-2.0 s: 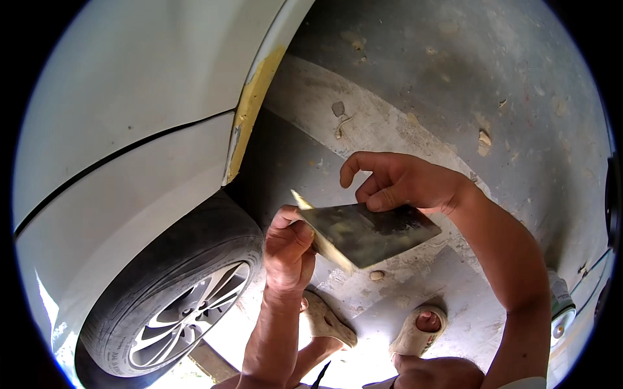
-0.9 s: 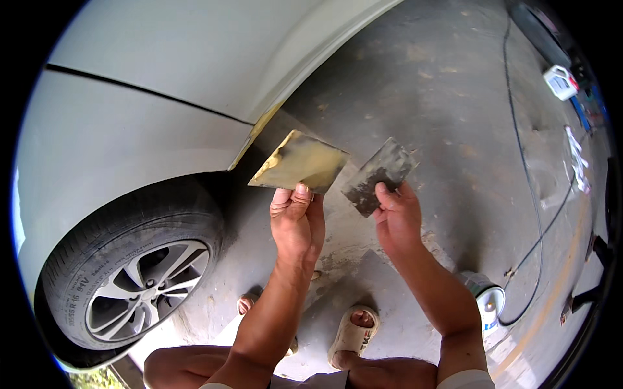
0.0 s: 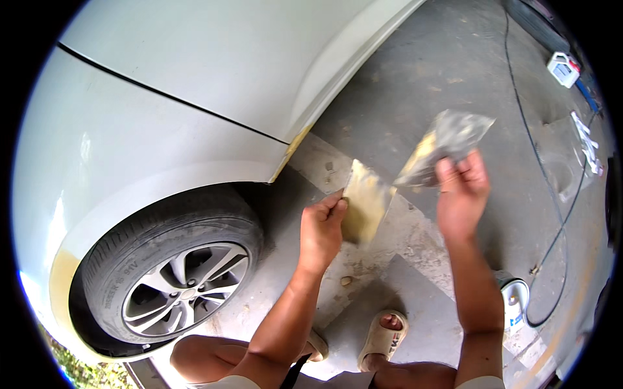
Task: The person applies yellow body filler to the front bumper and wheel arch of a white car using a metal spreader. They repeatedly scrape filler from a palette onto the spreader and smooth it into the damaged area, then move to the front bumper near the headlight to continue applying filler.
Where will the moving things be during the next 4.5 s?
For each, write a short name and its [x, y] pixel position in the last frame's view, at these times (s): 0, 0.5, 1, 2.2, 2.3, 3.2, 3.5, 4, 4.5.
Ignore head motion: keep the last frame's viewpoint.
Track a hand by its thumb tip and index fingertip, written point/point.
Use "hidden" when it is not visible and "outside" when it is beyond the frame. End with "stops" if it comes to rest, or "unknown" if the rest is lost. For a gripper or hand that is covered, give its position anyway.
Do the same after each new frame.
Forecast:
dark metal spreader: [444, 149] [386, 163] [354, 180] [380, 192] [382, 215] [396, 223] [370, 204] [353, 199] [339, 194]
metal palette with yellow filler: [366, 201] [348, 228] [345, 247] [355, 211] [351, 211] [352, 222] [321, 216] [326, 218] [266, 272]
left hand: [346, 204]/[353, 197] [357, 216]/[368, 222] [355, 216]/[369, 220] [341, 211]/[342, 209] [339, 213]/[341, 210] [344, 222]/[347, 215] [310, 223]/[310, 211] [318, 229]/[315, 216] [256, 266]/[255, 260]
right hand: [432, 162]/[437, 149] [382, 169]/[388, 151] [361, 204]/[371, 161] [392, 198]/[388, 199] [397, 202]/[395, 204] [403, 223]/[397, 211] [378, 201]/[381, 194] [359, 196]/[359, 191] [348, 194]/[342, 181]

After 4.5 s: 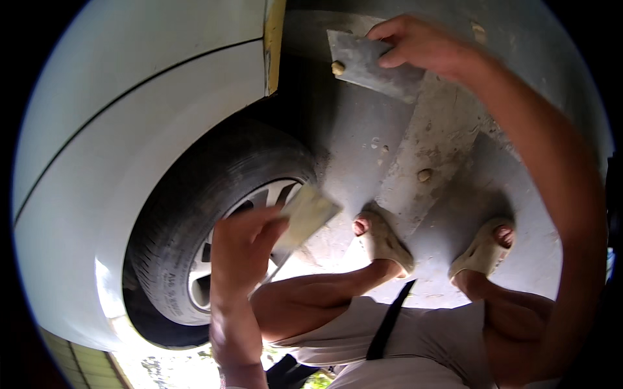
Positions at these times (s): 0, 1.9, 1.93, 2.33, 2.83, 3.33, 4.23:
dark metal spreader: [375, 66] [280, 87] [282, 90] [265, 95] [341, 162] [360, 179] [288, 85]
metal palette with yellow filler: [304, 222] [249, 239] [249, 239] [247, 240] [290, 187] [319, 202] [316, 204]
left hand: [285, 221]/[285, 209] [234, 249]/[230, 231] [234, 249]/[230, 231] [231, 249]/[230, 233] [275, 189]/[276, 180] [302, 193]/[307, 185] [288, 204]/[314, 197]
right hand: [388, 62]/[371, 46] [292, 104]/[285, 95] [289, 106]/[284, 98] [274, 136]/[273, 104] [364, 173]/[358, 155] [377, 166]/[350, 126] [303, 71]/[299, 64]

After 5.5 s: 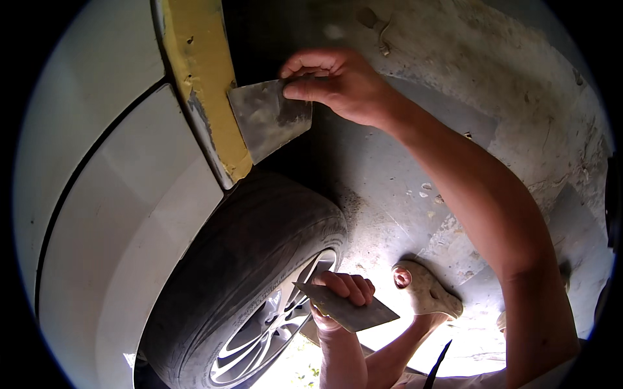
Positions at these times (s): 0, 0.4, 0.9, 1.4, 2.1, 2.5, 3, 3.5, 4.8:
dark metal spreader: [271, 117] [258, 114] [346, 86] [410, 183] [369, 139] [279, 134] [366, 33] [308, 180] [281, 166]
metal palette with yellow filler: [348, 307] [345, 304] [344, 279] [382, 226] [274, 307] [285, 352] [303, 299] [286, 316] [292, 323]
left hand: [316, 311]/[343, 293] [314, 296]/[340, 290] [327, 282]/[338, 260] [362, 235]/[351, 240] [269, 292]/[251, 285] [257, 340]/[262, 329] [306, 292]/[289, 278] [265, 307]/[269, 302] [277, 313]/[277, 308]
right hand: [286, 94]/[279, 82] [269, 93]/[264, 81] [359, 72]/[354, 63] [403, 175]/[395, 160] [394, 165]/[393, 156] [322, 149]/[322, 160] [394, 84]/[388, 85] [351, 159]/[341, 155] [321, 149]/[312, 141]

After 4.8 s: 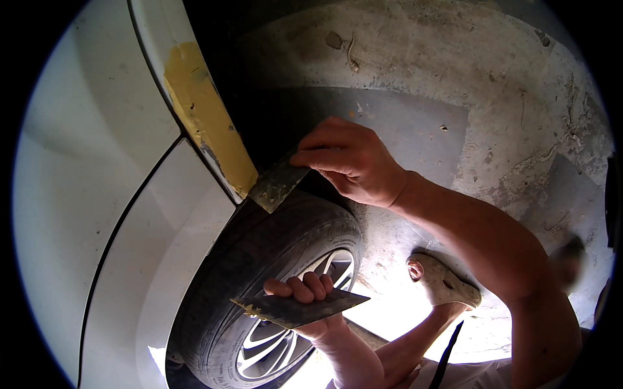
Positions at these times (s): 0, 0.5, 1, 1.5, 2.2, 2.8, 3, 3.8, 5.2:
dark metal spreader: [280, 182] [284, 174] [286, 164] [398, 180] [543, 172] outside outside [250, 79] [390, 37]
metal palette with yellow filler: [299, 308] [298, 307] [296, 306] [364, 255] [427, 237] [388, 266] [412, 254] [347, 263] [379, 204]
left hand: [285, 299]/[287, 296] [282, 305]/[285, 294] [279, 299]/[285, 295] [351, 255]/[349, 239] [397, 241]/[387, 251] [371, 263]/[372, 255] [390, 263]/[399, 248] [307, 285]/[347, 234] [361, 216]/[362, 203]
right hand: [312, 164]/[300, 160] [316, 160]/[304, 155] [319, 153]/[307, 147] [407, 168]/[364, 116] [502, 178]/[444, 107] outside outside [203, 67]/[208, 60] [378, 5]/[355, 8]

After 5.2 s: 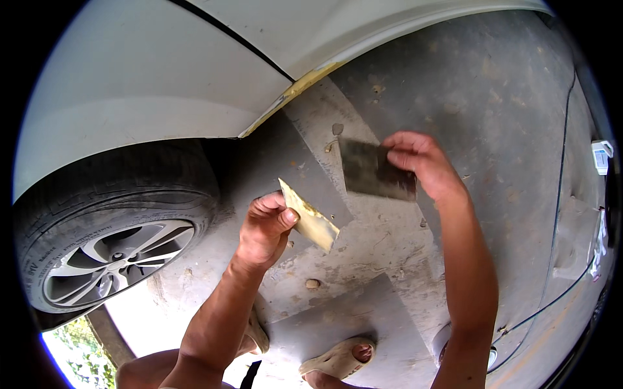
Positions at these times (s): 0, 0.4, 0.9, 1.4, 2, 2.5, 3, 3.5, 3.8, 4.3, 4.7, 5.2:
dark metal spreader: [377, 169] [332, 128] [333, 117] [372, 95] [343, 207] [303, 111] [348, 76] [391, 180] [343, 248] [495, 328] hidden hidden
metal palette with yellow filler: [310, 217] [300, 233] [297, 231] [298, 232] [297, 197] [257, 224] [256, 225] [284, 253] [312, 244] [362, 381] hidden hidden
left hand: [295, 215]/[298, 210] [287, 227]/[290, 225] [285, 228]/[290, 225] [286, 228]/[293, 225] [294, 198]/[286, 195] [255, 228]/[251, 212] [248, 229]/[249, 214] [281, 248]/[283, 239] [305, 233]/[299, 227] [348, 378]/[376, 354] unknown
right hand: [389, 159]/[382, 149] [350, 107]/[350, 103] [349, 97]/[349, 92] [388, 78]/[389, 74] [351, 183]/[345, 168] [330, 99]/[330, 93] [371, 68]/[373, 63] [399, 165]/[400, 154] [357, 234]/[353, 220] [508, 336]/[510, 324] unknown

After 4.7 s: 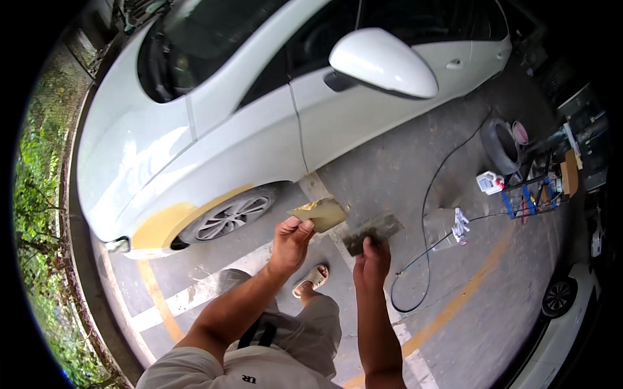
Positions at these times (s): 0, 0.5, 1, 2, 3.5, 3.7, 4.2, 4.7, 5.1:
dark metal spreader: [373, 234] [164, 357] outside outside [247, 221] [261, 200] [267, 185] [245, 191] [227, 197]
metal palette with yellow filler: [319, 215] [154, 359] outside outside [197, 310] [199, 307] [197, 298] [196, 301] [193, 302]
left hand: [308, 226]/[315, 217] [156, 352]/[140, 349] outside outside [192, 308]/[196, 306] [194, 306]/[198, 303] [196, 297]/[199, 294] [195, 299]/[198, 297] [193, 301]/[195, 299]
right hand: [366, 239]/[373, 230] [164, 358]/[175, 370] outside outside [249, 222]/[255, 216] [261, 201]/[268, 197] [270, 187]/[277, 184] [248, 192]/[255, 188] [230, 199]/[237, 194]

